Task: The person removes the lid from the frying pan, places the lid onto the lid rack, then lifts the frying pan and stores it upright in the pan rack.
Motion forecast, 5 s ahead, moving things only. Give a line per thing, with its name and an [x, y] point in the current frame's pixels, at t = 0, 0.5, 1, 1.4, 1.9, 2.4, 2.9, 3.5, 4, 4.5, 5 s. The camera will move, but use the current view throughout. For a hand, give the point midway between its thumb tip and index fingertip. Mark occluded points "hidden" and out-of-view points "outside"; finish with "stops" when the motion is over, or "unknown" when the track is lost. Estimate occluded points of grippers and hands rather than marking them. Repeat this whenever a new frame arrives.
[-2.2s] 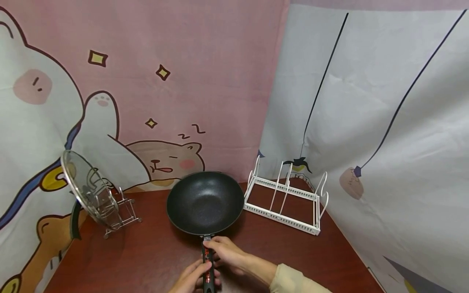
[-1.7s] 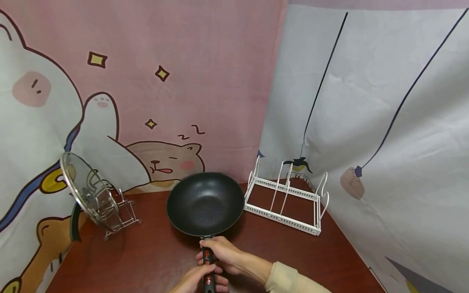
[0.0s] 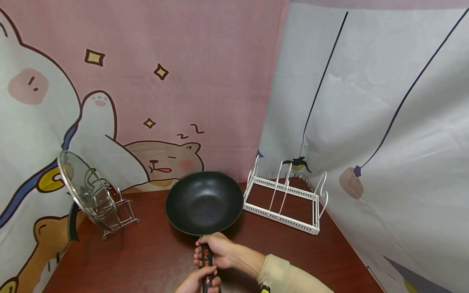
black frying pan: [204, 207] [205, 207] [204, 206] [204, 207] [204, 204] [201, 197] [203, 192] [205, 186] [205, 179] [210, 170] [214, 163]
left hand: [220, 272] [218, 273] [220, 275] [220, 277] [219, 277] [219, 273] [220, 275] [222, 274] [223, 271] [227, 266] [230, 258]
right hand: [201, 245] [201, 244] [201, 243] [201, 244] [199, 242] [197, 238] [198, 235] [200, 230] [201, 226] [206, 218] [210, 212]

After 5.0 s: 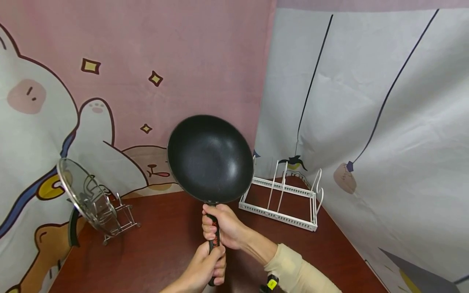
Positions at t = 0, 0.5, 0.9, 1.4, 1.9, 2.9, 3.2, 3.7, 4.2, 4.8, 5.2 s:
black frying pan: [210, 164] [215, 157] [220, 153] [228, 150] [234, 147] [241, 144] [244, 144] [249, 145] [251, 146] [254, 149] [256, 151]
left hand: [228, 255] [231, 248] [233, 244] [237, 239] [241, 235] [246, 231] [248, 230] [250, 228] [251, 228] [255, 229] [258, 230]
right hand: [207, 211] [212, 205] [216, 201] [225, 199] [230, 194] [238, 189] [240, 189] [245, 187] [247, 188] [251, 189] [253, 191]

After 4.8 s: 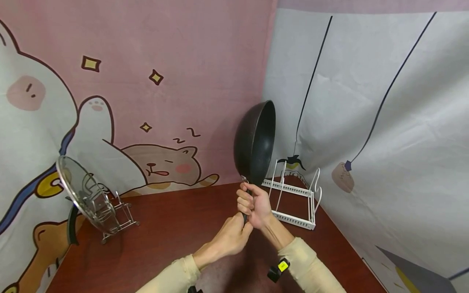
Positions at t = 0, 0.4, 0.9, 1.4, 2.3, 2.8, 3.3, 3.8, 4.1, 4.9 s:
black frying pan: [254, 148] [255, 150] [257, 153] [259, 156] [260, 159] [260, 161] [260, 163] [261, 164] [261, 166] [261, 169]
left hand: [255, 227] [258, 228] [261, 229] [263, 230] [268, 232] [270, 233] [270, 235] [270, 237] stops
right hand: [250, 188] [252, 189] [255, 191] [257, 193] [260, 196] [262, 198] [263, 200] [263, 201] stops

